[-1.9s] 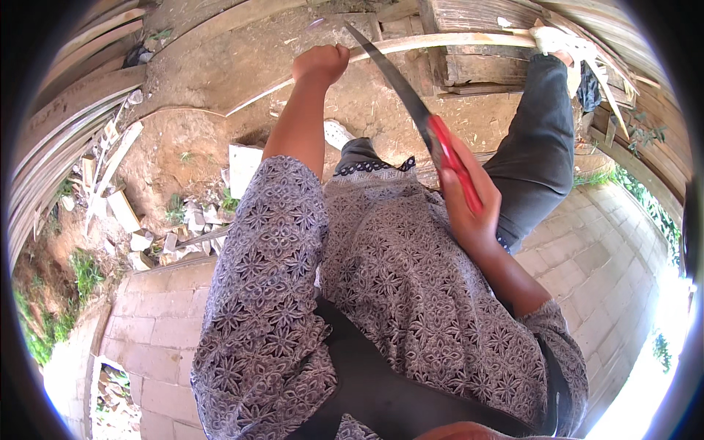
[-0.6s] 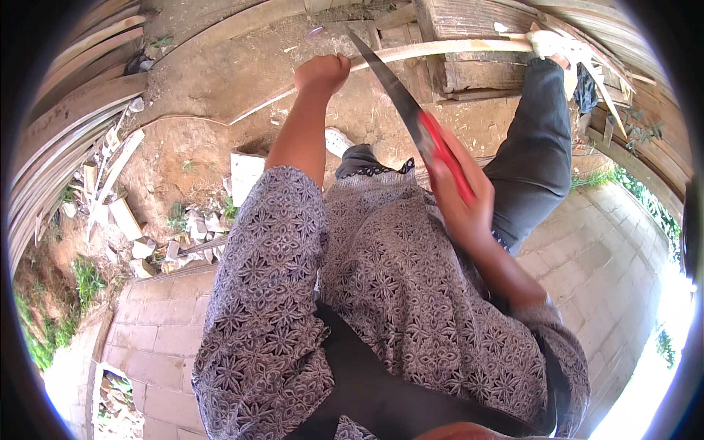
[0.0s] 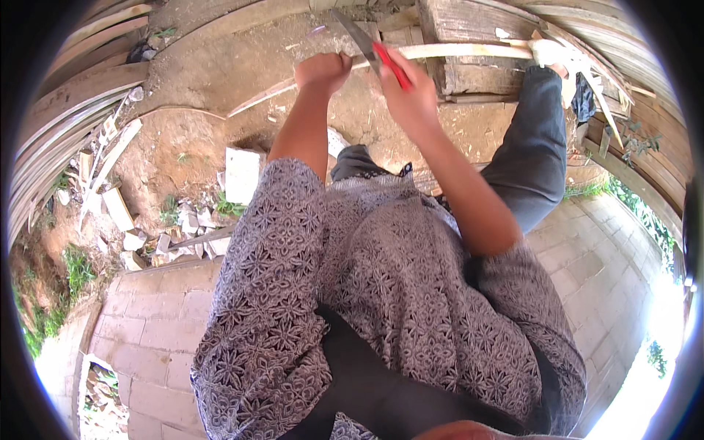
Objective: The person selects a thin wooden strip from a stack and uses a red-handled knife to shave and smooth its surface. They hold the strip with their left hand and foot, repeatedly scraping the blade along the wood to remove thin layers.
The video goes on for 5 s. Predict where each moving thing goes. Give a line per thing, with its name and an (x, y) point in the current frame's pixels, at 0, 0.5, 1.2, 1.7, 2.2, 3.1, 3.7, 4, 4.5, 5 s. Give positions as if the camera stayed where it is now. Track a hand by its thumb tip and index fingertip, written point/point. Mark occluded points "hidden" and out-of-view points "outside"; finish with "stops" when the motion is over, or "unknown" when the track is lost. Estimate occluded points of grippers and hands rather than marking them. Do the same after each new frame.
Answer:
red-handled hand saw: (375, 52) (389, 68) (407, 105) (395, 76) (366, 32) (421, 87) (367, 23) (404, 79) (369, 31) (363, 14)
long thin wooden strip: (438, 49) (435, 51) (437, 51) (438, 51) (445, 53) (439, 31) (434, 31) (435, 31) (434, 29) (440, 31)
left hand: (344, 51)/(334, 67) (342, 57)/(333, 75) (345, 59)/(336, 76) (348, 58)/(338, 73) (349, 55)/(339, 69) (334, 25)/(323, 40) stops
right hand: (390, 74)/(393, 54) (404, 97)/(407, 73) (427, 138)/(430, 108) (413, 106)/(415, 84) (367, 39)/(373, 28) (442, 125)/(449, 95) (377, 48)/(383, 30) (424, 117)/(429, 84) (380, 64)/(387, 42) (365, 33)/(372, 16)

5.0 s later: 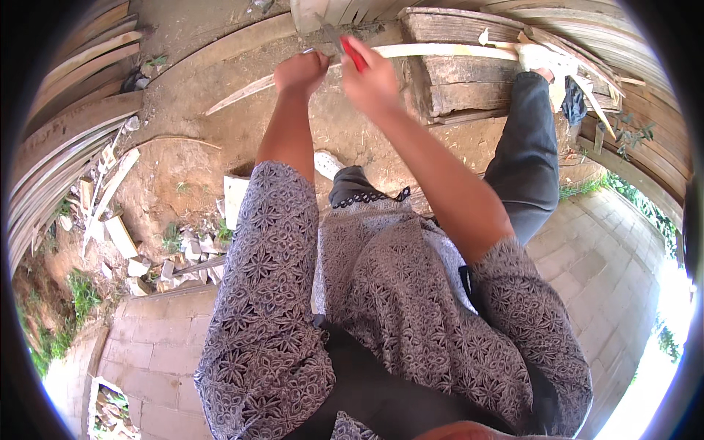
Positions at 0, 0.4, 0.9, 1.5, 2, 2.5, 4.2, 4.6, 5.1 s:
red-handled hand saw: (343, 44) (410, 139) (342, 35) (349, 56) (401, 130) (341, 38) (363, 74) (398, 125) (386, 114)
left hand: (319, 56)/(311, 70) (316, 55)/(308, 68) (322, 57)/(314, 70) (324, 55)/(314, 69) (318, 54)/(309, 67) (323, 56)/(313, 69) (315, 47)/(304, 58) (315, 52)/(303, 73) (327, 47)/(311, 60)
right hand: (347, 65)/(353, 45) (429, 177)/(431, 141) (346, 50)/(354, 36) (361, 84)/(361, 60) (424, 175)/(427, 142) (345, 56)/(350, 41) (363, 111)/(376, 84) (409, 182)/(424, 144) (403, 172)/(414, 130)

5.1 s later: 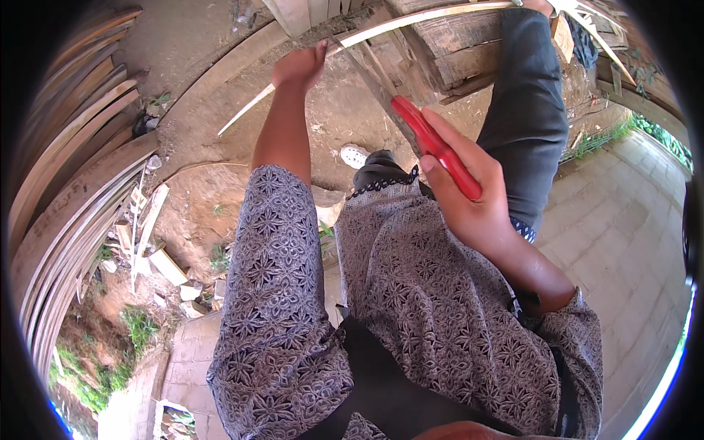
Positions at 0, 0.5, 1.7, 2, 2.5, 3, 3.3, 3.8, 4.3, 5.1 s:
red-handled hand saw: (396, 106) (403, 90) (355, 51) (357, 59) (420, 116) (353, 57) (357, 61) (393, 88) (341, 58) (394, 147)
long thin wooden strip: (418, 16) (420, 19) (416, 20) (416, 20) (417, 20) (417, 19) (422, 18) (422, 18) (473, 20) (473, 20)
short tapered wooden piece: hidden hidden hidden hidden hidden hidden hidden hidden (273, 113) (311, 166)
right hand: (426, 164)/(429, 117) (429, 136)/(437, 95) (373, 82)/(379, 59) (373, 93)/(377, 64) (450, 164)/(455, 129) (366, 86)/(373, 59) (372, 102)/(380, 71) (422, 129)/(428, 96) (354, 76)/(354, 59) (421, 178)/(420, 145)

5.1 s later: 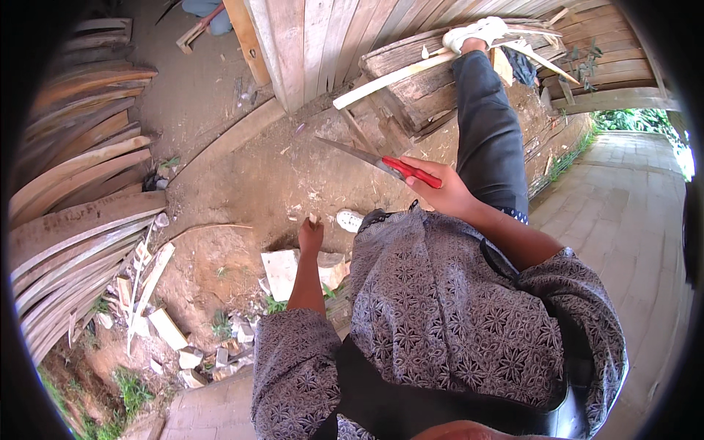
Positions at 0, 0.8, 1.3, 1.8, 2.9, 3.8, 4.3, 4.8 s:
red-handled hand saw: (383, 163) (373, 157) (407, 187) (493, 218) (511, 166) (461, 236) (457, 264) (443, 248)
long thin wooden strip: (435, 62) (435, 62) (435, 62) (435, 62) (435, 62) (369, 100) (378, 107) (375, 110)
short tapered wooden piece: (312, 220) (301, 208) (316, 233) (431, 172) hidden hidden hidden hidden
left hand: (321, 221)/(312, 219) (277, 235)/(261, 215) (264, 259)/(250, 249) (373, 167)/(373, 142) (277, 217)/(275, 217) (250, 184)/(238, 172) (278, 178)/(278, 181) (272, 173)/(281, 174)
right hand: (407, 181)/(402, 159) (425, 168)/(409, 146) (414, 221)/(404, 206) (490, 232)/(486, 240) (533, 156)/(525, 158) (473, 239)/(472, 229) (452, 257)/(450, 251) (454, 256)/(451, 256)

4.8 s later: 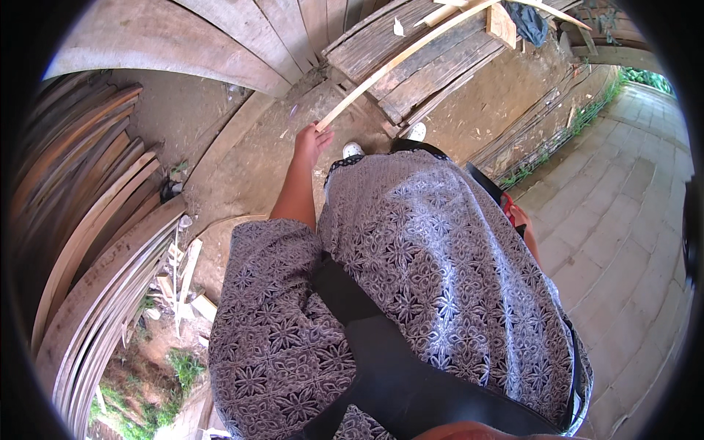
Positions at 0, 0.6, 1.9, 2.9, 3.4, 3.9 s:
red-handled hand saw: (498, 197) (502, 194) (487, 189) (498, 205) (479, 222) hidden
long thin wooden strip: (416, 46) (420, 48) (403, 36) (395, 29) stops
left hand: (311, 120)/(322, 121) (331, 130)/(325, 118) (299, 141)/(269, 136) (360, 260)/(361, 256) (343, 258)/(343, 252) (336, 252)/(340, 246)
right hand: (510, 207)/(507, 207) (516, 200)/(512, 201) (494, 188)/(495, 180) (467, 203)/(471, 202) (445, 214)/(453, 221) (465, 228)/(467, 224)

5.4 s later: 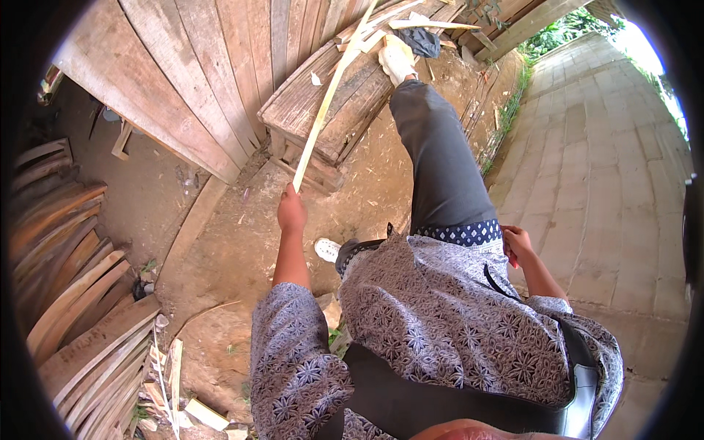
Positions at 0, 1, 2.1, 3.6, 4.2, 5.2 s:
red-handled hand saw: (508, 251) (515, 246) (523, 214) (316, 158) (326, 165) (330, 166)
long thin wooden strip: (336, 80) (338, 84) (337, 79) (334, 90) (332, 94) (333, 99)
left hand: (297, 195)/(291, 185) (281, 193)/(278, 182) (260, 171)/(263, 160) (274, 184)/(266, 185) stops
right hand: (506, 232)/(501, 228) (501, 217)/(497, 216) (530, 200)/(524, 196) (347, 173)/(339, 168) (356, 182)/(349, 180) (359, 187)/(350, 181)

